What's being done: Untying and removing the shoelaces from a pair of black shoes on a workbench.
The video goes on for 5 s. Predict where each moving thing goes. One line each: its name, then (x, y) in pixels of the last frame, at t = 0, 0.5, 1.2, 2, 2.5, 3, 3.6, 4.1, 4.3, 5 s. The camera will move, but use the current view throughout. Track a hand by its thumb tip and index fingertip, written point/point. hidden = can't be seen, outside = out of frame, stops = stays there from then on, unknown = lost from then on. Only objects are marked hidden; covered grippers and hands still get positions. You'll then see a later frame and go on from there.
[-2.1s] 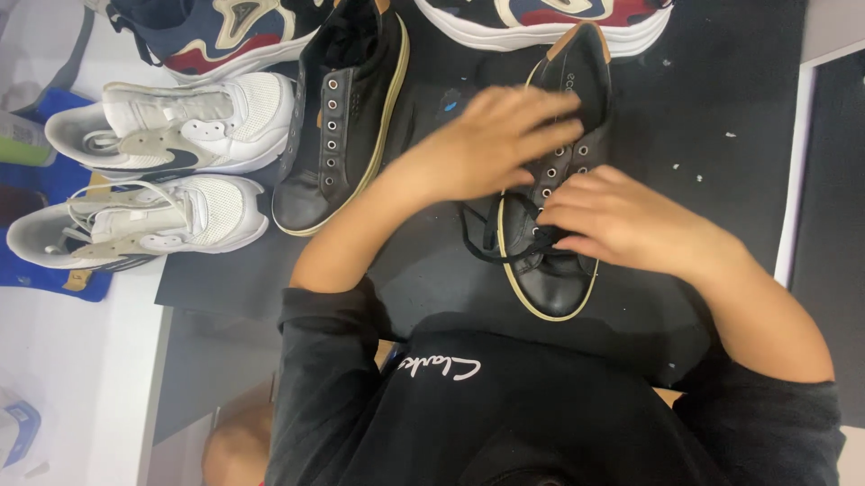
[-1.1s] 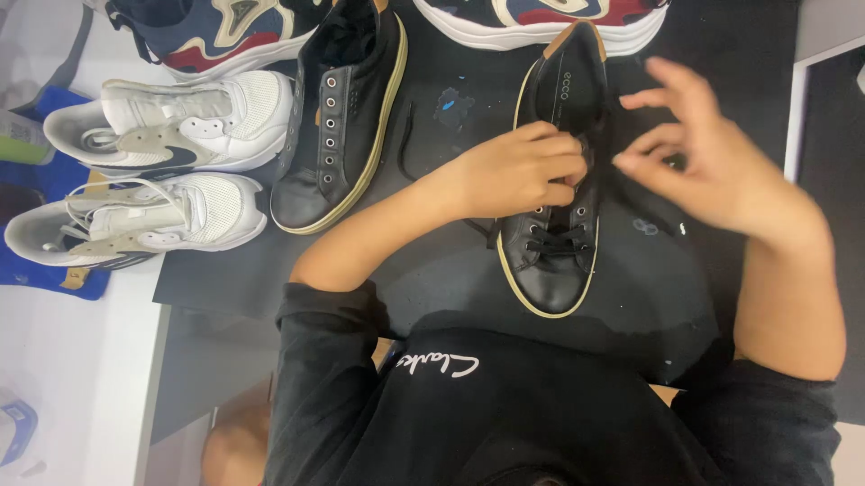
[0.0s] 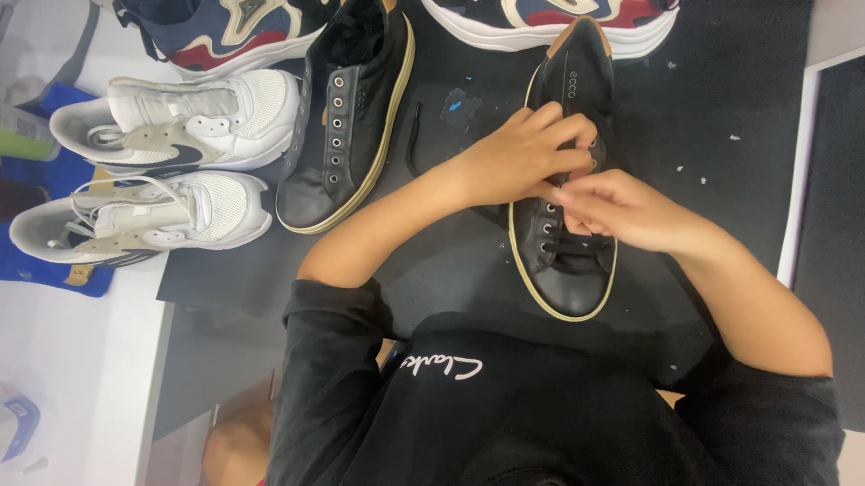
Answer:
black shoelace: (573, 240) (568, 251) (569, 243) (586, 239) (549, 232) (596, 241) (544, 231) (618, 240) (633, 243) (573, 241)
left hand: (556, 203)/(575, 175) (582, 188)/(591, 156) (582, 185)/(581, 163) (581, 198)/(584, 174) (578, 175)/(581, 168) (580, 198)/(582, 172) (578, 186)/(580, 171) (580, 200)/(577, 176) stops
right hand: (559, 205)/(570, 230) (560, 233)/(593, 240) (565, 245)/(596, 243) (608, 233)/(630, 231) (523, 262)/(557, 230) (628, 230)/(649, 236) (531, 265)/(557, 236) (702, 262)/(713, 245) (744, 208)/(758, 184) (601, 231)/(600, 227)

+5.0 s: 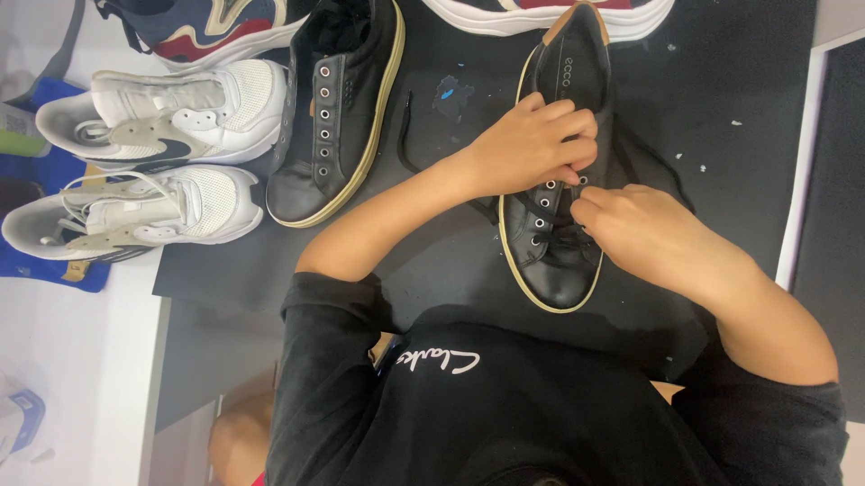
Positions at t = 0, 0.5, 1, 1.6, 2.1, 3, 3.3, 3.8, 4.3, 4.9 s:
black shoelace: (570, 236) (570, 242) (575, 243) (573, 241) (579, 232) (586, 233) (578, 235) (616, 224) (601, 224) (575, 232)
right hand: (598, 226)/(598, 222) (605, 267)/(593, 240) (607, 263)/(623, 250) (593, 235)/(588, 220) (617, 245)/(600, 207) (621, 242)/(610, 209) (608, 224)/(606, 221) (691, 211)/(692, 185) (659, 214)/(655, 208) (595, 228)/(595, 212)

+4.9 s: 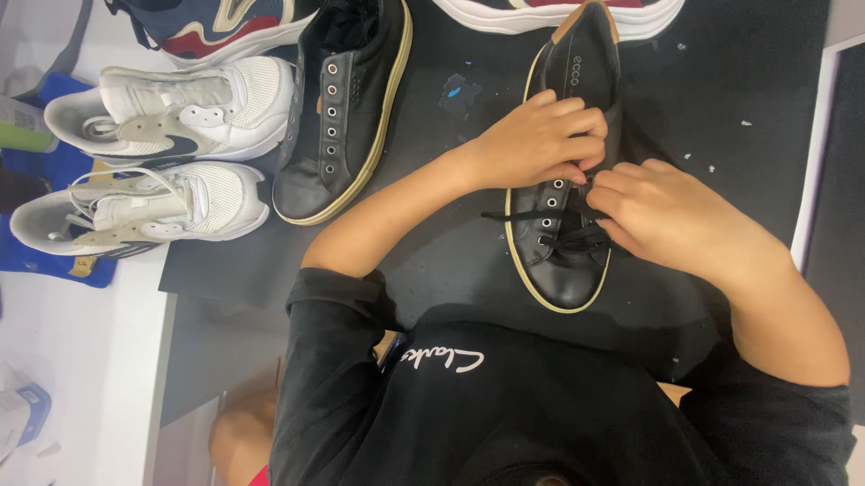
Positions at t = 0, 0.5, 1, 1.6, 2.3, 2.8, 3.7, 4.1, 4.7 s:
black shoelace: (581, 234) (618, 222) (584, 237) (637, 217) (569, 239) (572, 235) (583, 235) (600, 234) (601, 226)
left hand: (581, 189)/(581, 166) (582, 189)/(580, 168) (582, 190)/(582, 165) (583, 193)/(580, 169) (580, 189)/(579, 167) (581, 186)/(580, 166) (546, 216)/(553, 187) (576, 265)/(575, 239) (584, 258)/(587, 219)
right hand: (602, 229)/(602, 214) (682, 209)/(668, 186) (600, 229)/(597, 216) (708, 181)/(696, 178) (584, 252)/(585, 239) (571, 254)/(582, 231) (592, 207)/(588, 198) (608, 259)/(624, 245) (615, 222)/(626, 216)

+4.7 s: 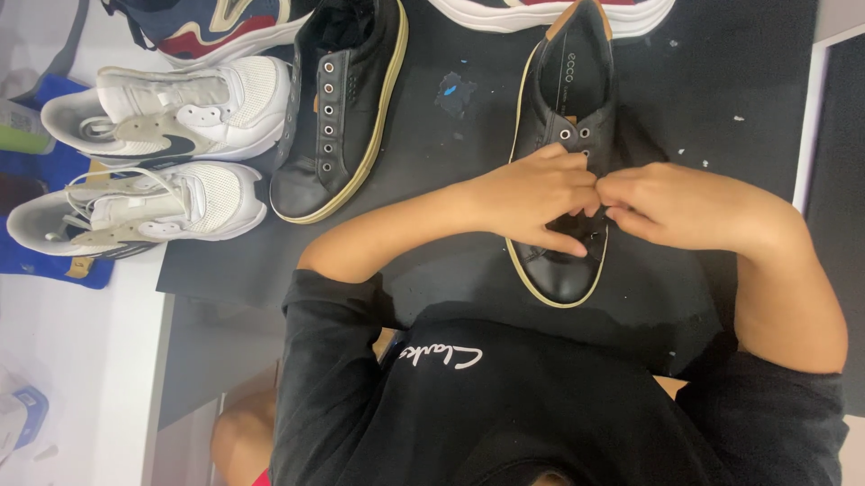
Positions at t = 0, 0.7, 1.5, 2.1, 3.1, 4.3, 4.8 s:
black leather sneaker: (564, 153) (561, 152) (559, 153) (556, 154) (558, 151) (535, 156) (553, 156)
black shoelace: (595, 223) (616, 186) (627, 210) (630, 206) (618, 182) (580, 173) (618, 225)
left hand: (579, 255)/(581, 217) (575, 132)/(581, 119) (559, 265)/(558, 243) (577, 279)/(559, 265) (559, 307)/(530, 280) (564, 141)/(589, 143) (573, 147)/(599, 103)
right hand: (608, 219)/(619, 213) (655, 206)/(648, 188) (578, 163)/(571, 143) (557, 185)/(535, 162) (638, 105)/(584, 107) (524, 233)/(507, 245) (599, 320)/(592, 309)

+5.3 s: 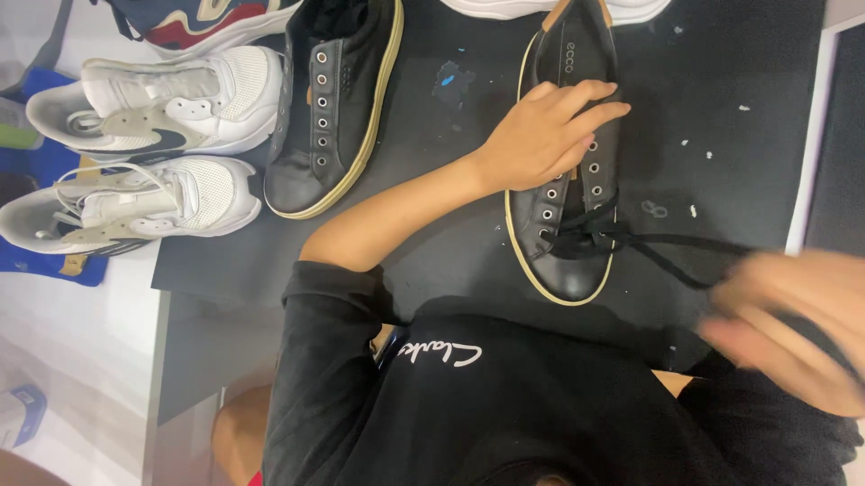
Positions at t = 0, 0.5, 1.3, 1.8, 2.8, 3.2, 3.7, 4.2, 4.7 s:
black shoelace: (642, 243) (592, 240) (626, 258) (628, 248) (564, 256) (633, 260) (624, 235) (612, 199) (483, 154)
left hand: (587, 139)/(623, 104) (587, 143)/(621, 106) (531, 253)/(539, 228) (561, 245)/(559, 235) (583, 207)/(611, 180) (583, 210)/(608, 192) (599, 202)/(620, 184) (591, 154)/(611, 163) (372, 64)/(415, 88)
right hand: (669, 305)/(685, 263) (621, 252)/(618, 231) (687, 211)/(659, 163) (609, 192)/(586, 147) (604, 256)/(630, 232) (704, 237)/(717, 226) unknown

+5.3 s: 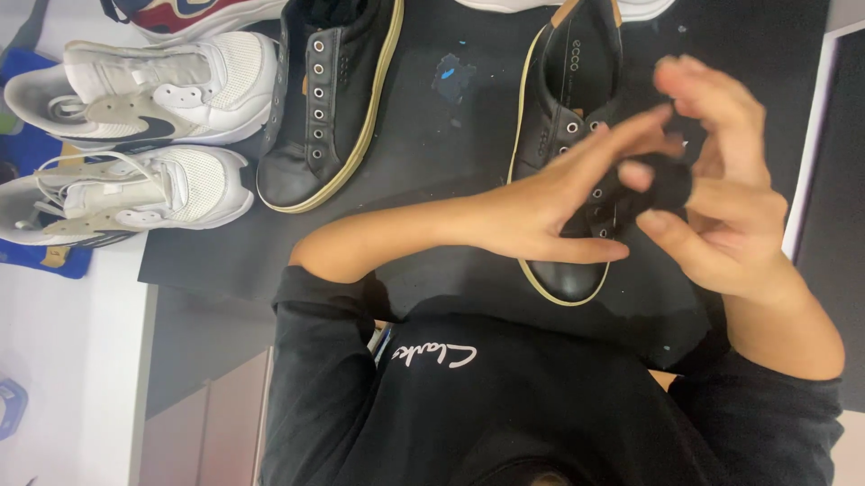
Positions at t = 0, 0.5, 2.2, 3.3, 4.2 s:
black leather sneaker: (568, 149) (568, 149) (571, 150) (561, 142) (577, 164)
black shoelace: (657, 182) (703, 104) (572, 79) (567, 64) hidden
black leather sneaker: (330, 97) (330, 97) (330, 97) (334, 73) (553, 162)
left hand: (620, 251)/(649, 111) (596, 187)/(610, 186) unknown
right hand: (638, 222)/(637, 170) outside/(838, 54) (560, 150)/(566, 96) (607, 96)/(601, 60) (583, 215)/(578, 127)

